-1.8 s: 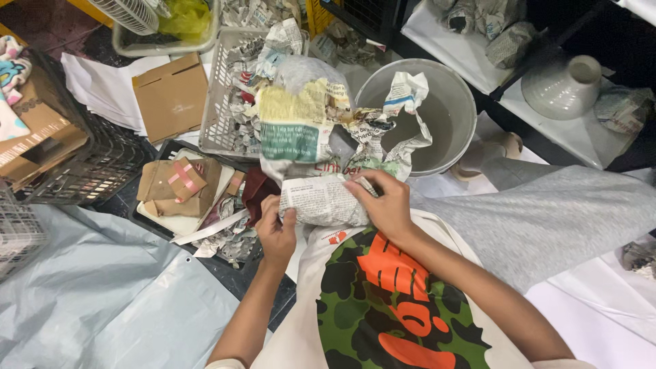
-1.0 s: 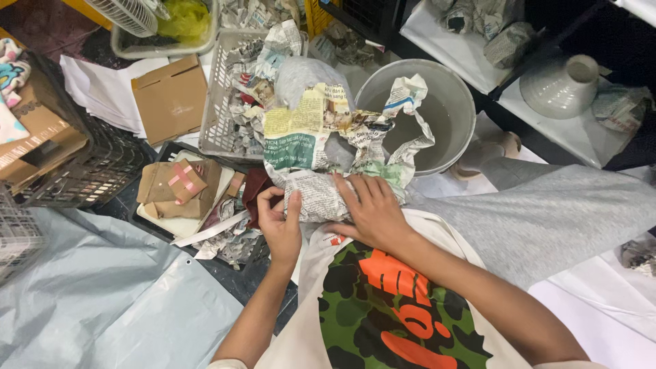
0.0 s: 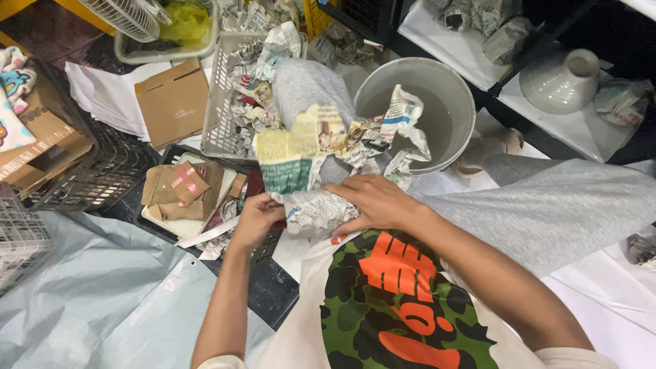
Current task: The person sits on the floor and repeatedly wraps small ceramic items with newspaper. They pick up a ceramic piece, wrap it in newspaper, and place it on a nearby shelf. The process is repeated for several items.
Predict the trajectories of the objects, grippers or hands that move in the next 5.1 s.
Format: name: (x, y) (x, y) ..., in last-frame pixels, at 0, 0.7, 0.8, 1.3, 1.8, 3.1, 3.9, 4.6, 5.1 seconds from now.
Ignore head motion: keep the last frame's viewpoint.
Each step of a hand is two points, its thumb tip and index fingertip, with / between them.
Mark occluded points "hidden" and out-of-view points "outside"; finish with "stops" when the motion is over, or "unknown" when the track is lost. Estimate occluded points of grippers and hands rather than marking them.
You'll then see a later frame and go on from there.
newspaper-wrapped ceramic item: (322, 201) (326, 208) (326, 208) (330, 214) (330, 213) (333, 213) (341, 211) stops
left hand: (290, 210)/(294, 197) (306, 210)/(307, 193) (307, 212)/(307, 194) (310, 223)/(310, 202) (312, 221)/(309, 197) (311, 215)/(312, 199) (313, 216)/(314, 201) (311, 212)/(311, 196) (309, 212)/(309, 198)
right hand: (337, 240)/(324, 188) (337, 235)/(337, 193) (337, 218)/(341, 188) (336, 200)/(332, 188) (331, 192)/(332, 187) (337, 186)/(344, 176) (347, 179)/(350, 157) (390, 216)/(381, 181) (389, 166)/(390, 160)

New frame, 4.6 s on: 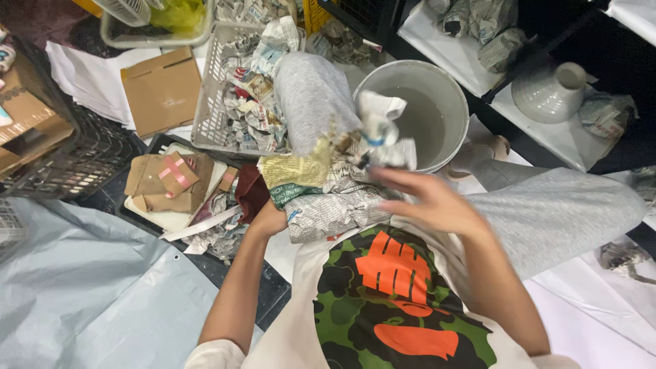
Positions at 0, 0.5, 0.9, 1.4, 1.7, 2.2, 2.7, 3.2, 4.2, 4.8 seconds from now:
newspaper-wrapped ceramic item: (337, 203) (340, 207) (338, 205) (347, 196) (345, 207) (356, 219) (358, 239) (358, 233) (361, 230) (366, 225)
left hand: (308, 205)/(309, 188) (306, 205)/(306, 190) (308, 201)/(311, 188) (308, 193)/(321, 189) (310, 199)/(322, 191) (311, 211)/(316, 191) (329, 235)/(335, 218) (329, 230)/(336, 211) (308, 229)/(306, 212) (304, 231)/(319, 217)
right hand: (391, 210)/(383, 176) (390, 161)/(391, 156) (364, 181)/(360, 182) (458, 190)/(400, 167) (421, 189)/(392, 177) (422, 207)/(411, 184) (393, 262)/(374, 217) (384, 214)/(374, 209) (367, 229)/(359, 200) (371, 222)/(363, 194)

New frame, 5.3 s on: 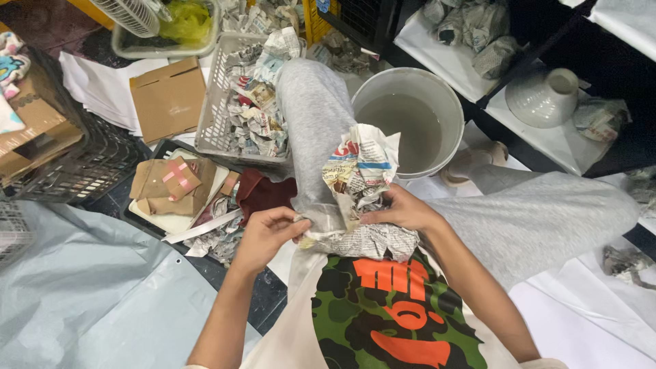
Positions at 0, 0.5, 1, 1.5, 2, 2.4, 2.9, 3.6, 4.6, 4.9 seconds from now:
newspaper-wrapped ceramic item: (359, 225) (359, 224) (359, 221) (359, 221) (361, 219) (374, 224) (379, 230) (382, 233) (354, 220) (355, 227)
left hand: (307, 225)/(307, 222) (305, 227)/(313, 220) (294, 226)/(302, 209) (324, 224)/(340, 191) (339, 224)/(346, 212) (340, 249)/(352, 250) (347, 252)/(364, 244) (372, 251)/(372, 199) (378, 228)/(382, 216) (390, 222)/(388, 229)
right hand: (364, 221)/(356, 194) (363, 221)/(354, 192) (368, 217)/(359, 202) (365, 218)/(355, 185) (378, 215)/(373, 194) (391, 216)/(388, 203) (396, 264)/(402, 237) (400, 270)/(404, 259) (377, 248)/(378, 178) (394, 241)/(385, 198)

